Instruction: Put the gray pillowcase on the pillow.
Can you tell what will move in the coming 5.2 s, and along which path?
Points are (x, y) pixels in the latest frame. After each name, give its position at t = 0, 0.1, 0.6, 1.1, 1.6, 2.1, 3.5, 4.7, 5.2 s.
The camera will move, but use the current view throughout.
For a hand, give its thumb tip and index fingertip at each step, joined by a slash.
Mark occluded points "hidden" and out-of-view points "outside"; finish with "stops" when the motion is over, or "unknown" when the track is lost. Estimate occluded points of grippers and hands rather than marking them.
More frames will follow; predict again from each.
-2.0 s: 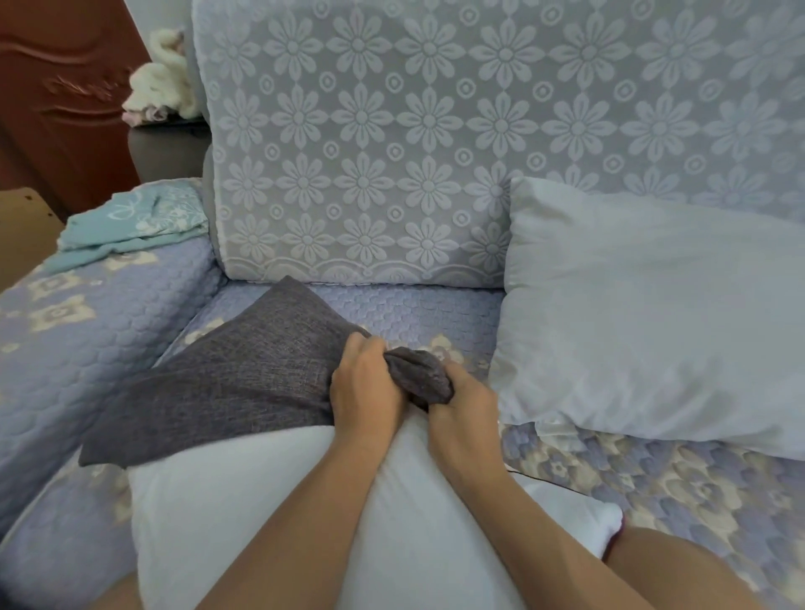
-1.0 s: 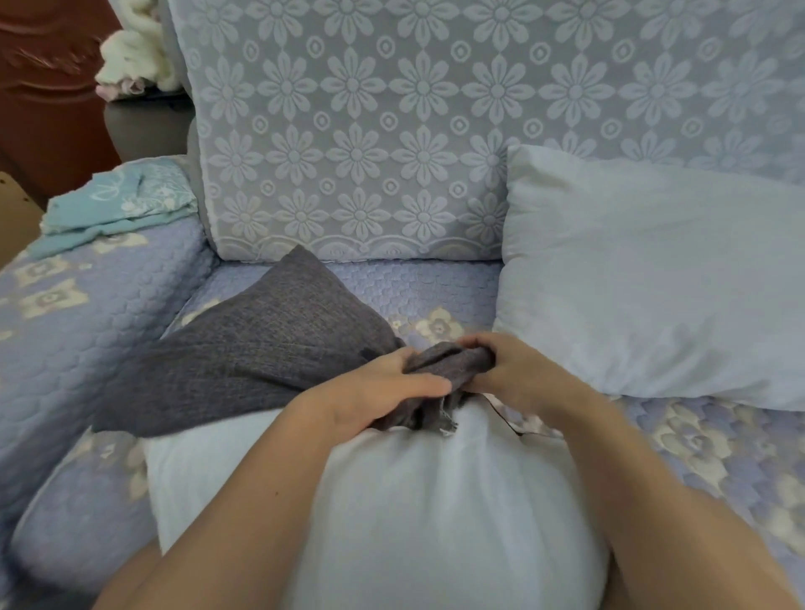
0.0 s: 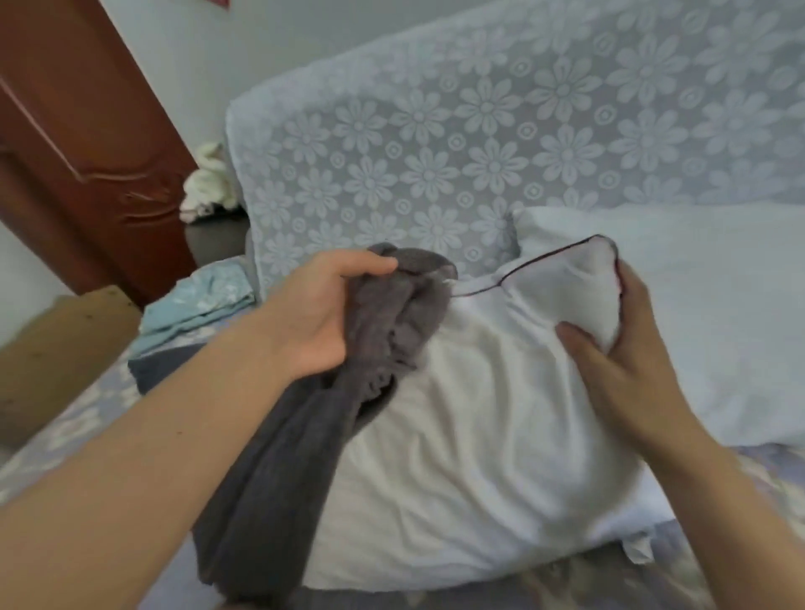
gray pillowcase: (321, 415) (342, 412) (351, 392) (366, 403) (365, 414) (381, 411) (335, 386) (337, 417) (330, 417)
white pillow with red piping: (465, 434) (478, 442) (501, 432) (491, 452) (486, 456) (488, 458) (531, 472) (547, 502) (529, 498)
left hand: (393, 280)/(427, 276) (404, 309)/(431, 271) (407, 329)/(438, 247) (428, 335)/(449, 248) (445, 327)/(451, 245) (468, 321)/(449, 256) (502, 363)/(477, 328) (479, 401)/(497, 333) (462, 390)/(483, 402)
right hand: (561, 323)/(593, 253) (559, 327)/(563, 280) (543, 328)/(518, 297) (511, 331)/(487, 325) (503, 331)/(482, 331) (502, 334)/(479, 318) (527, 311)/(524, 356) (513, 347)/(484, 353) (523, 315)/(475, 327)

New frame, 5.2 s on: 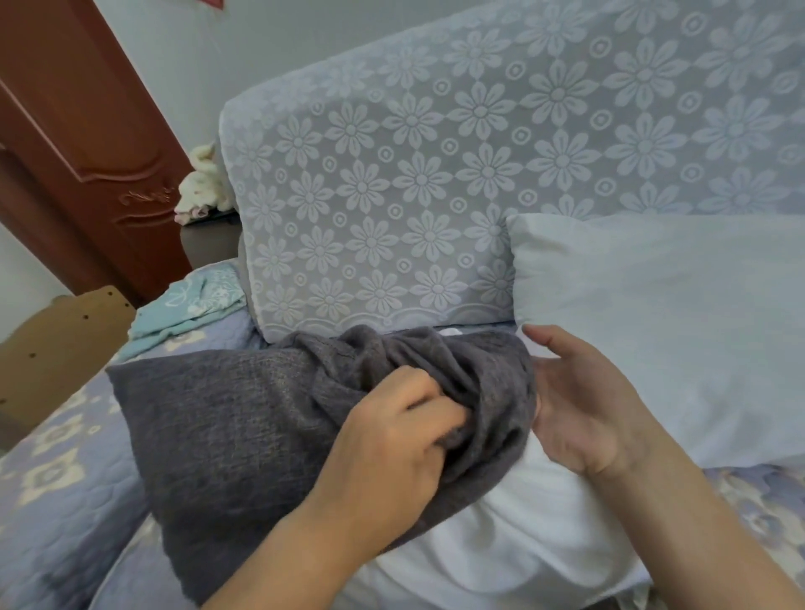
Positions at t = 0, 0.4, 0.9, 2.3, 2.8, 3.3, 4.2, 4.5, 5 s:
gray pillowcase: (296, 440) (365, 464) (478, 348) (285, 526) outside outside outside (284, 417) (265, 465)
white pillow with red piping: (497, 535) (479, 527) (419, 482) (436, 395) (471, 579) (547, 563) (295, 489) (261, 312) (273, 575)
left hand: (435, 413)/(456, 426) (409, 349)/(428, 353) (444, 314)/(442, 317) outside/(602, 600) outside outside (442, 445)/(451, 443) (387, 214)/(404, 226) (444, 609)/(418, 514)
right hand: (501, 334)/(455, 344) (502, 337)/(465, 331) (509, 365)/(484, 348) (518, 472)/(570, 456) outside outside (532, 308)/(558, 381) (475, 85)/(518, 177) (507, 542)/(497, 505)

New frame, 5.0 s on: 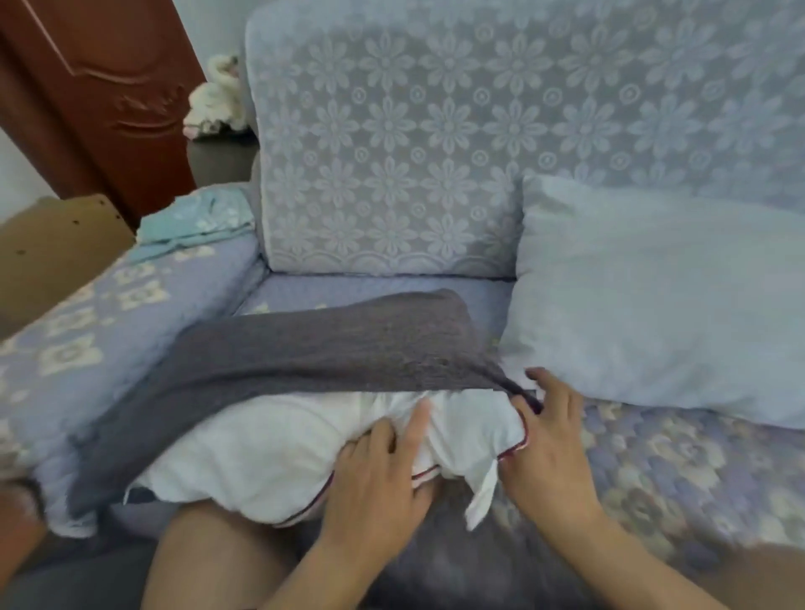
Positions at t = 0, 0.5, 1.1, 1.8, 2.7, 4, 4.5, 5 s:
gray pillowcase: (296, 352) (310, 321) (318, 330) (314, 321) (314, 341) (345, 297) (315, 296) (339, 300)
white pillow with red piping: (296, 440) (306, 390) (329, 398) (324, 393) (337, 413) (336, 350) (297, 356) (312, 351)
left hand: (436, 479)/(422, 408) (438, 394)/(433, 359) (483, 408)/(495, 359) (478, 387)/(484, 352) (445, 492)/(450, 451) (402, 404)/(373, 374) (337, 446)/(345, 440) (249, 389)/(238, 366)
right hand: (497, 430)/(490, 406) (519, 370)/(522, 355) (505, 365)/(510, 346) (520, 389)/(511, 372) (536, 393)/(540, 377) (449, 421)/(448, 424) (361, 307)/(345, 288) (455, 368)/(451, 350)

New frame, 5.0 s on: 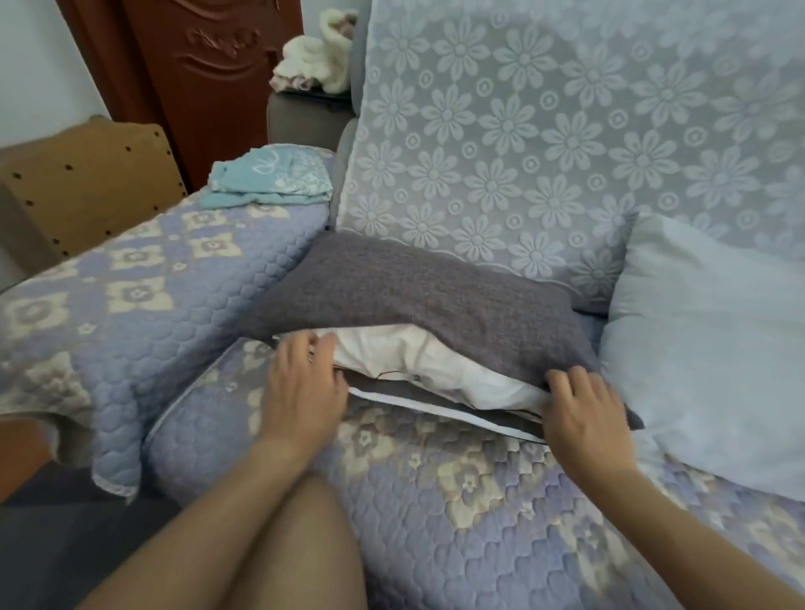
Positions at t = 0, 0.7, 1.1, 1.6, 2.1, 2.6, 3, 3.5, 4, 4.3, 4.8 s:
gray pillowcase: (434, 302) (429, 330) (472, 186) (437, 215) (435, 331) stops
white pillow with red piping: (415, 355) (417, 410) outside (428, 112) (428, 409) (422, 395) stops
left hand: (333, 379)/(328, 351) (253, 400)/(248, 385) outside (159, 22)/(150, 23) (282, 423)/(268, 415) (498, 479)/(501, 451) (526, 465)/(516, 426) (521, 478)/(513, 439) (509, 485)/(511, 444) (390, 453)/(391, 442) (248, 412)/(266, 418)
right hand: (562, 406)/(558, 384) (614, 456)/(622, 434) outside (718, 91)/(707, 103) (631, 423)/(638, 408) (614, 441)/(604, 445) (566, 436)/(562, 392) (572, 464)/(566, 414) (567, 485)/(558, 436) (521, 441)/(519, 412) (334, 431)/(325, 431)

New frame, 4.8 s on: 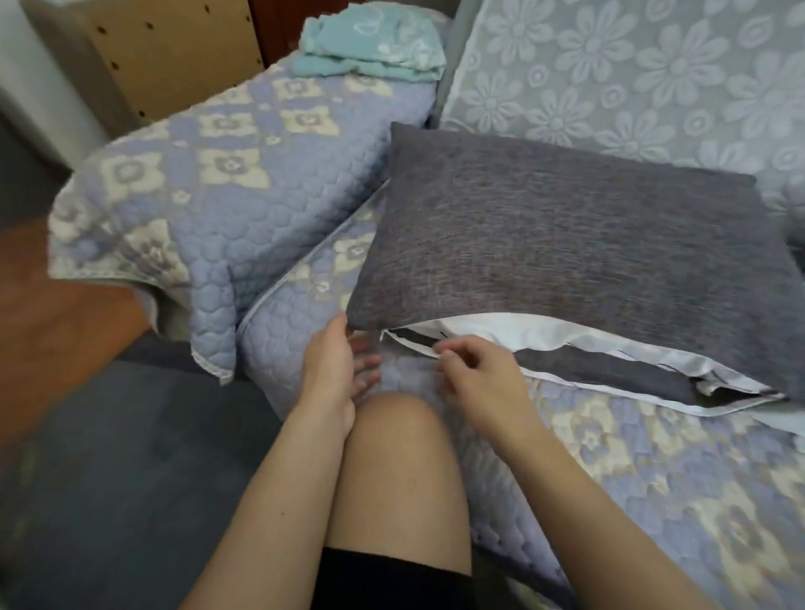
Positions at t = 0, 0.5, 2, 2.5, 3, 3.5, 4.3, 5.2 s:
gray pillowcase: (572, 252) (568, 250) (559, 252) (562, 247) (560, 247) (553, 249) (554, 245) (547, 252)
white pillow with red piping: (541, 332) (546, 336) (551, 334) (556, 334) (560, 337) (647, 365) (647, 361) (740, 409)
left hand: (347, 317)/(365, 327) (365, 293)/(378, 316) (347, 295)/(363, 310) (397, 302)/(411, 353) (382, 297)/(394, 331) (384, 300)/(397, 339) (524, 311)/(535, 331) (583, 320)/(591, 363)
right hand: (441, 354)/(431, 353) (385, 321)/(396, 336) (417, 329)/(419, 344) (410, 338)/(417, 352) (412, 327)/(422, 333) (543, 343)/(550, 363) (559, 333)/(566, 349) (660, 377)/(668, 402)

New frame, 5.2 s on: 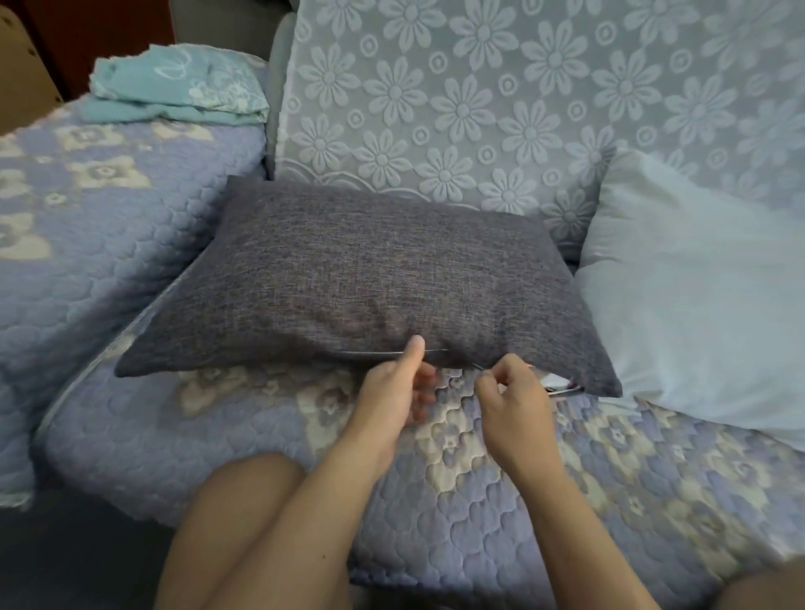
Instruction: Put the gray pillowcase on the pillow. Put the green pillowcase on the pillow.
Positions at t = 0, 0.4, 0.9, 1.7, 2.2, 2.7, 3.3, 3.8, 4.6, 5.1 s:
gray pillowcase: (384, 279) (398, 288) (394, 292) (453, 302) outside (383, 235) (363, 127) stops
green patterned pillowcase: (179, 86) (179, 86) (179, 86) (179, 86) (179, 86) (179, 86) (179, 86) outside hidden hidden
left hand: (418, 338)/(435, 375) (422, 341)/(440, 371) (420, 344)/(434, 373) (404, 367)/(417, 395) (395, 308)/(386, 348) (302, 194)/(284, 197) (165, 130)/(177, 117) outside unknown
right hand: (487, 374)/(495, 395) (499, 380)/(508, 399) (518, 392)/(519, 406) (637, 380)/(638, 401) (590, 264)/(587, 276) (339, 181)/(351, 191) (350, 221)/(356, 232) (375, 212)/(386, 216) unknown

